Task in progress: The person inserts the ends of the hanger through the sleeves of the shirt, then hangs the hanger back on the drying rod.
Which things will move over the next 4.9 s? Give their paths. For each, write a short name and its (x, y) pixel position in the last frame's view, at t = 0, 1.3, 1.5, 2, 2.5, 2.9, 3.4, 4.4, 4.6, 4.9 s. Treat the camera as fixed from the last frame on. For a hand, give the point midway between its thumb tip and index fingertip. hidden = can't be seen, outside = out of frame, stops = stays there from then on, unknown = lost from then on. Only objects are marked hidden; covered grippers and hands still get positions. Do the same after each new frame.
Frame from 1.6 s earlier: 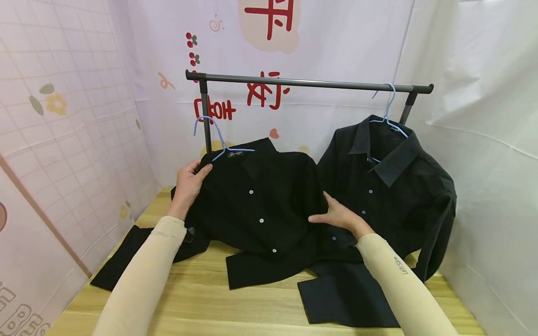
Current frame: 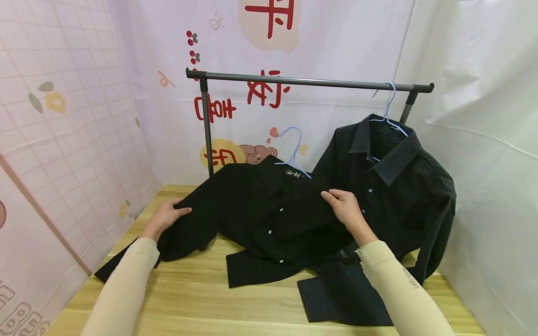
black shirt with blue hanger: (267, 217) (290, 206) (291, 206) (290, 204) (279, 198) (279, 216) stops
left hand: (190, 209) (233, 223) (248, 231) (232, 212) (151, 189) (210, 224) (244, 280) (153, 234) (156, 233) (180, 218)
right hand: (326, 199) (340, 199) (342, 199) (346, 198) (349, 197) (347, 198) stops

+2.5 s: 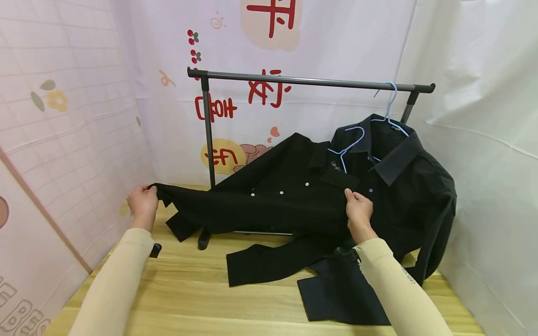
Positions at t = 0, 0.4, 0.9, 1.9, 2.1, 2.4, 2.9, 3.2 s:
black shirt with blue hanger: (280, 198) (280, 215) (280, 215) (280, 215) (280, 216) (280, 216) (282, 214) (283, 208)
left hand: (152, 188) (210, 223) (245, 279) (154, 233) (158, 231) (181, 217) (202, 184) (210, 165)
right hand: (350, 196) (347, 198) (347, 200) (348, 201) (346, 201) (347, 200) (347, 195) (349, 182)

